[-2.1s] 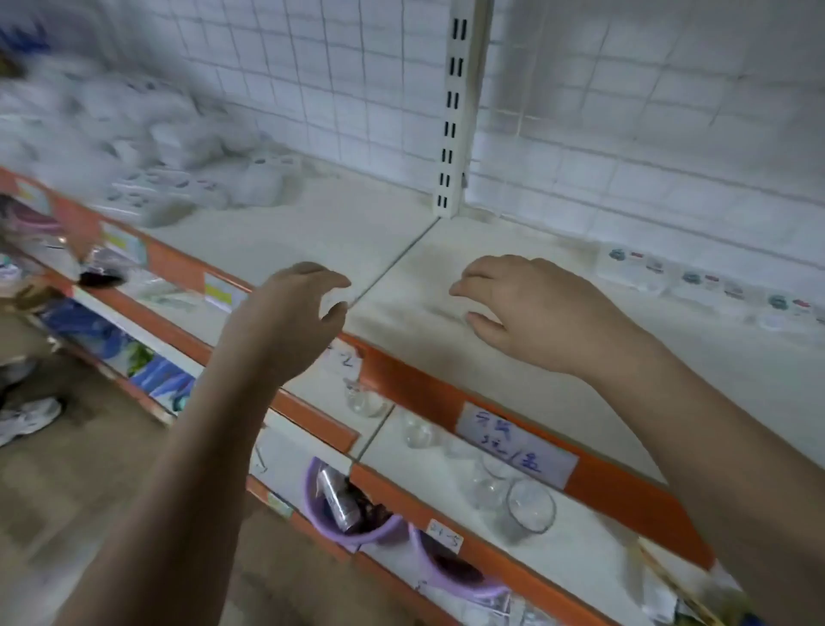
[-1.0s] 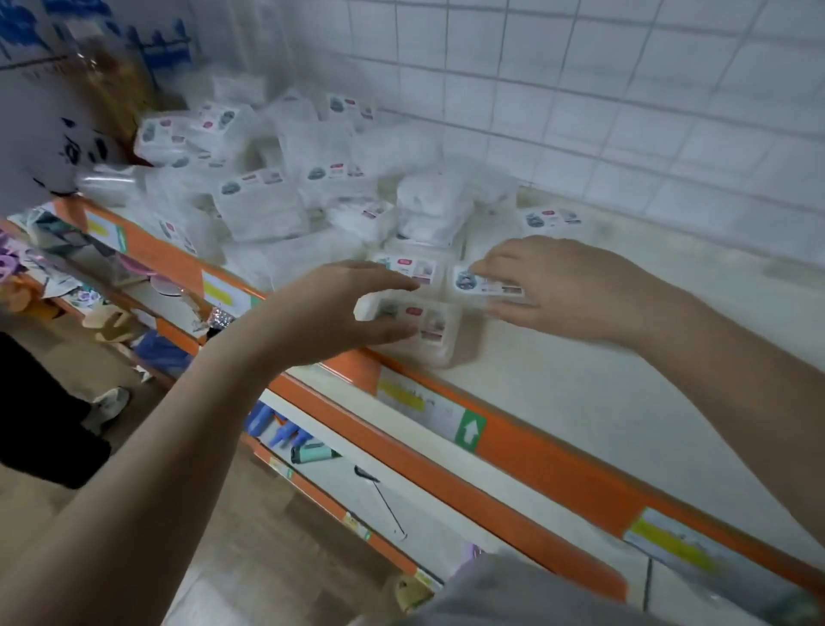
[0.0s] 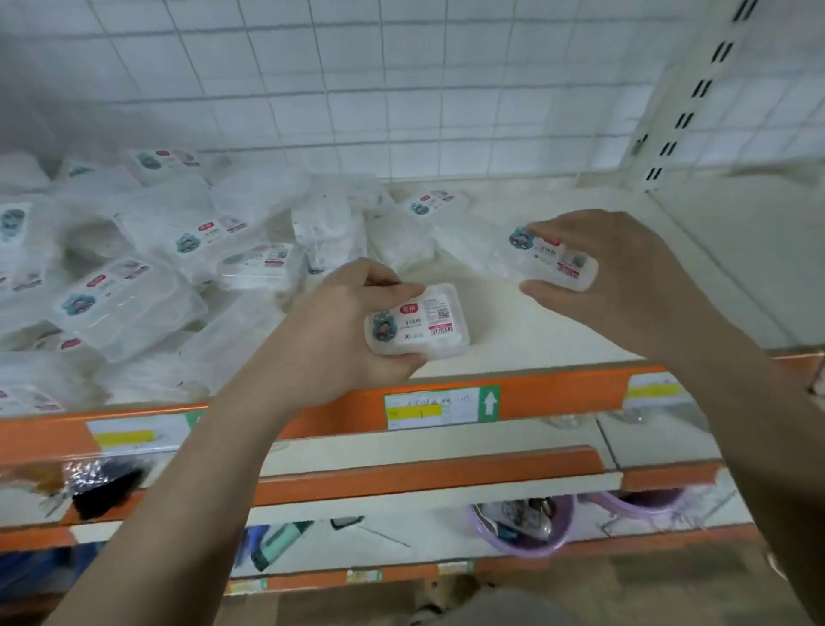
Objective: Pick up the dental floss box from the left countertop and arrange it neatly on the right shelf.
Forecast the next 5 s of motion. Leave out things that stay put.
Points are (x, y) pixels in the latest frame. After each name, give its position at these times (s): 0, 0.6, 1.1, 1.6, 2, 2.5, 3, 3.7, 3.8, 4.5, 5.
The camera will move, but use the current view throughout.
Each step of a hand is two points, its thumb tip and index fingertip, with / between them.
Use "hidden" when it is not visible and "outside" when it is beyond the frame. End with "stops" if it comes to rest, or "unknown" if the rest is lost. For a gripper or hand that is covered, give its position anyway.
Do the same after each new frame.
clear dental floss box: (416, 323) (726, 319) outside (753, 180) (718, 185) (741, 177) hidden hidden hidden hidden (726, 180)
clear dental floss box: (552, 258) outside outside outside (775, 175) (793, 169) hidden hidden hidden hidden (789, 175)
clear dental floss box: (353, 304) (353, 304) (353, 304) (353, 304) (353, 304) (353, 304) (353, 304) (353, 304) (353, 304) (365, 304) (425, 303)
clear dental floss box: (472, 241) (472, 241) (472, 241) (472, 241) (472, 241) (472, 241) (472, 241) (472, 241) (472, 241) (458, 237) (569, 268)
left hand: (426, 363)/(426, 292) (751, 364)/(742, 286) outside (781, 191)/(758, 155) (743, 188)/(719, 165) (759, 170)/(741, 147) (781, 243)/(750, 215) (382, 332)/(371, 291) (372, 317)/(360, 281) (381, 327)/(360, 268) (437, 341)/(437, 269)
right hand: (522, 289)/(521, 233) outside outside outside (794, 183)/(772, 151) (823, 162)/(793, 148) outside (500, 251)/(468, 231) (474, 245)/(452, 217) (454, 260)/(454, 224) (550, 290)/(564, 234)

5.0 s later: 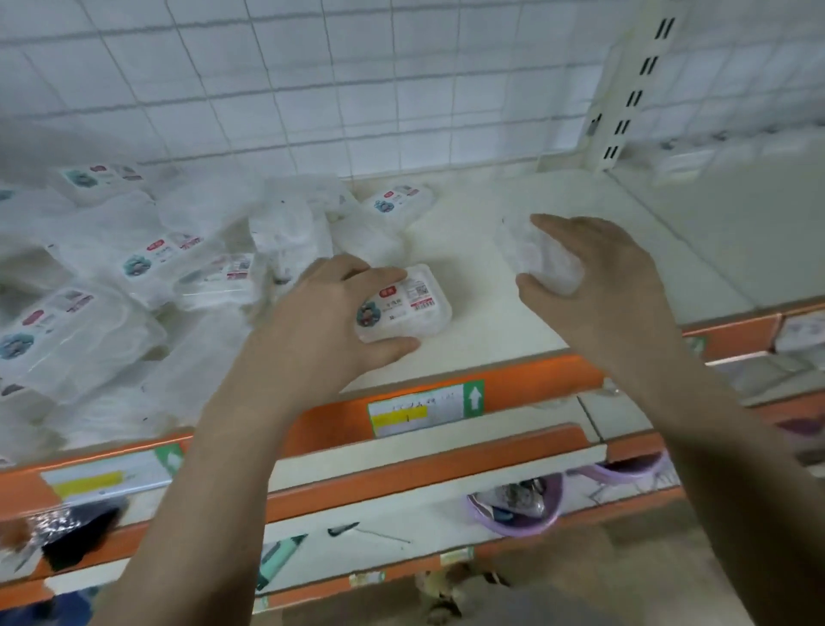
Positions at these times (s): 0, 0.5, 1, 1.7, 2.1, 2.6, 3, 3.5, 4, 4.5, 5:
clear dental floss box: (401, 305) (804, 370) outside outside outside outside outside outside outside outside outside
clear dental floss box: (541, 256) outside outside outside outside outside outside outside outside stops
left hand: (417, 343)/(409, 268) outside outside outside outside outside outside outside outside outside outside
right hand: (525, 279)/(534, 222) outside outside outside outside outside outside outside outside outside outside

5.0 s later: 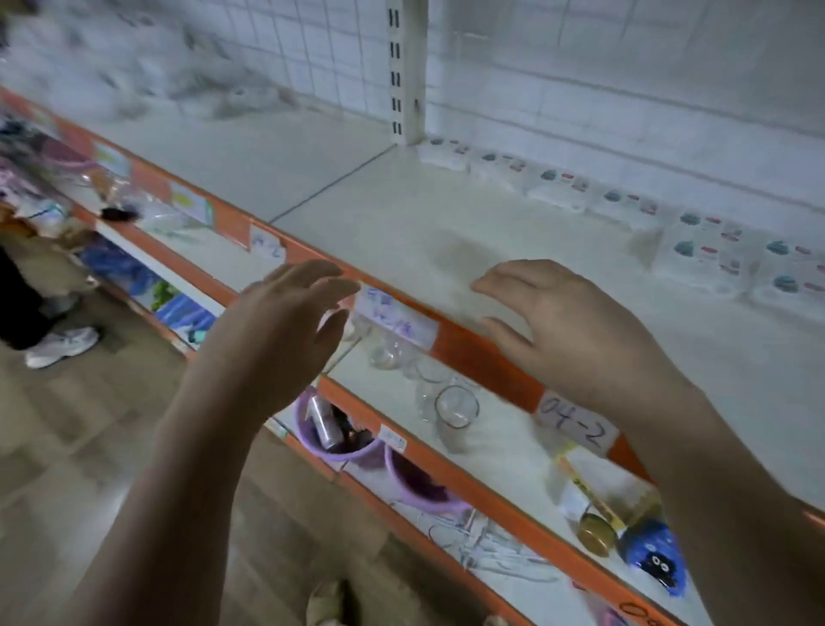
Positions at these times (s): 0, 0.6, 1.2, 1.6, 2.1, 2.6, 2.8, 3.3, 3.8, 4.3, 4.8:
clear dental floss box: hidden hidden (105, 37) (105, 37) (101, 27) (78, 24) (78, 43) (81, 119) (174, 197) (388, 199) (447, 228)
clear dental floss box: hidden hidden (137, 40) (137, 40) (145, 35) (118, 25) (115, 53) (62, 159) (184, 297) (461, 285) (536, 259)
left hand: (336, 313)/(354, 286) (8, 264)/(29, 238) (11, 81)/(29, 68) (61, 19)/(81, 6) (95, 30)/(109, 18) (75, 31)/(85, 14) (77, 50)/(84, 33) (85, 123)/(92, 110) (169, 202)/(198, 194) (380, 205)/(404, 190) (428, 241)/(455, 222)
right hand: (490, 325)/(478, 293) (129, 222)/(126, 195) (84, 55)/(83, 39) (129, 54)/(120, 21) (131, 50)/(133, 16) (85, 29)/outside (77, 57)/(124, 30) (33, 158)/(77, 125) (142, 289)/(201, 244) (410, 282)/(480, 232) (495, 261)/(545, 211)

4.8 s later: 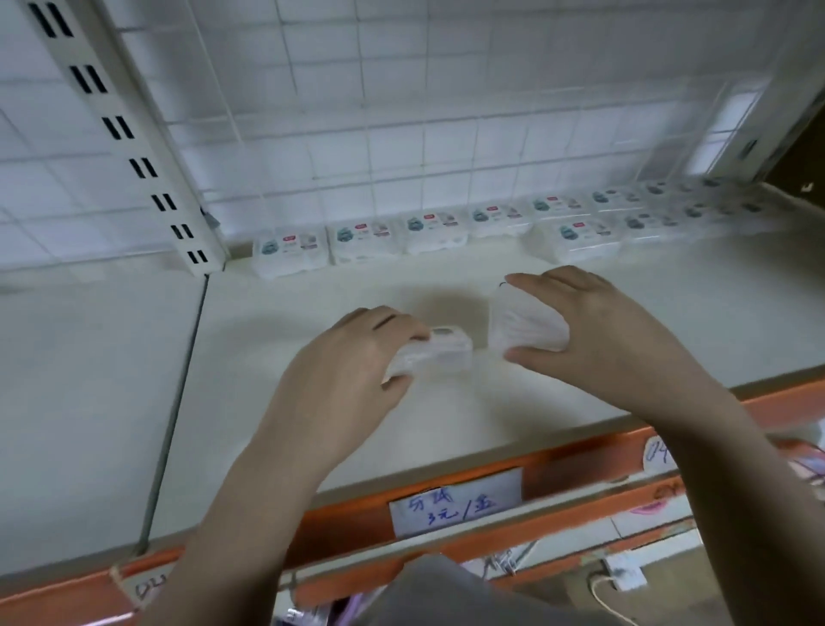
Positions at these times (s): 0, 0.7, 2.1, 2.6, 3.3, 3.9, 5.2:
clear dental floss box: (429, 352) hidden (496, 284) (490, 276) (428, 271) (446, 259) (446, 259)
clear dental floss box: (526, 321) (561, 311) (527, 232) (519, 239) (509, 249) hidden hidden
left hand: (405, 377)/(427, 339) (576, 394)/(522, 304) (456, 265)/(534, 253) (445, 270)/(459, 231) (434, 282)/(420, 250) (375, 314)/(360, 272) outside
right hand: (503, 352)/(501, 273) (577, 353)/(575, 254) (520, 231)/(502, 210) (526, 240)/(518, 239) (520, 269)/(495, 239) (489, 286)/(457, 256) outside

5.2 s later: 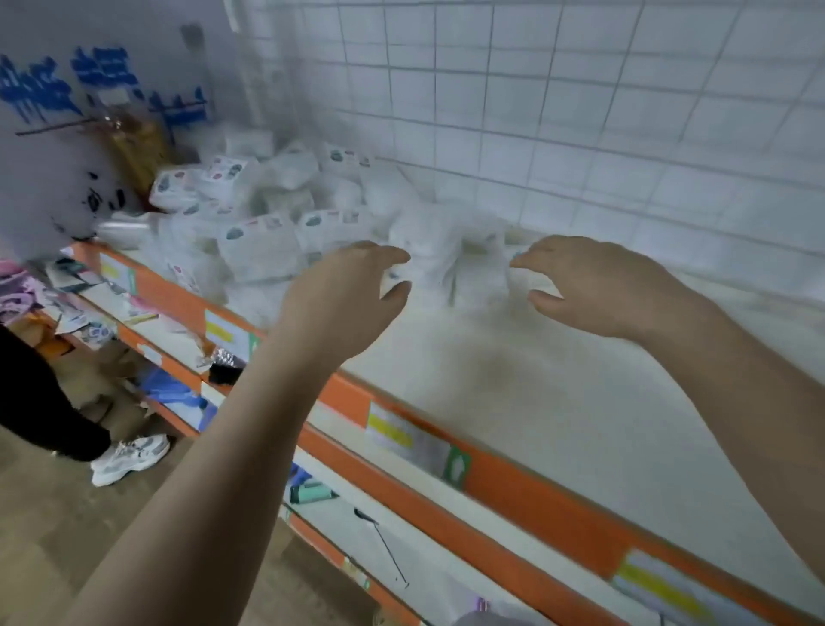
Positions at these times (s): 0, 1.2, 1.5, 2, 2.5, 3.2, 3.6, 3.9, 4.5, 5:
clear dental floss box: (425, 232) (435, 241) (466, 327) outside outside outside outside outside outside outside
clear dental floss box: hidden (563, 289) (617, 418) outside hidden outside outside hidden hidden hidden
left hand: (406, 269)/(409, 239) (431, 264)/(448, 201) (457, 356)/(492, 288) outside outside outside outside outside outside outside
right hand: (528, 284)/(504, 252) (545, 316)/(577, 264) (574, 443)/(648, 383) outside unknown

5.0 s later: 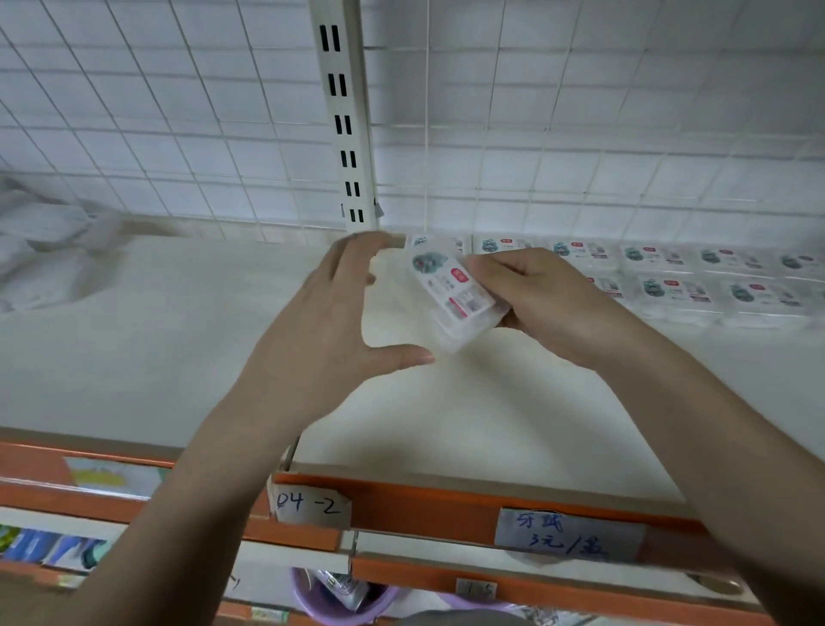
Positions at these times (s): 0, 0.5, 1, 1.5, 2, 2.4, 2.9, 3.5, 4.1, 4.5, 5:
clear dental floss box: (452, 293) (413, 289) (435, 283) stops
clear dental floss box: hidden hidden hidden hidden hidden hidden outside outside outside (210, 486) outside
clear dental floss box: outside outside outside outside outside outside outside outside (144, 362) (428, 579) outside
left hand: (441, 359)/(410, 243) (419, 311)/(392, 256) (428, 294)/(417, 263) (356, 352)/(352, 310) outside outside outside outside outside/(39, 293) (242, 522)/(306, 402) outside
right hand: (463, 264)/(437, 290) (493, 346)/(495, 312) (514, 449)/(510, 433) (506, 436)/(522, 469) (118, 326)/(147, 308) outside outside outside (67, 389)/(136, 306) (328, 606)/(447, 504) outside

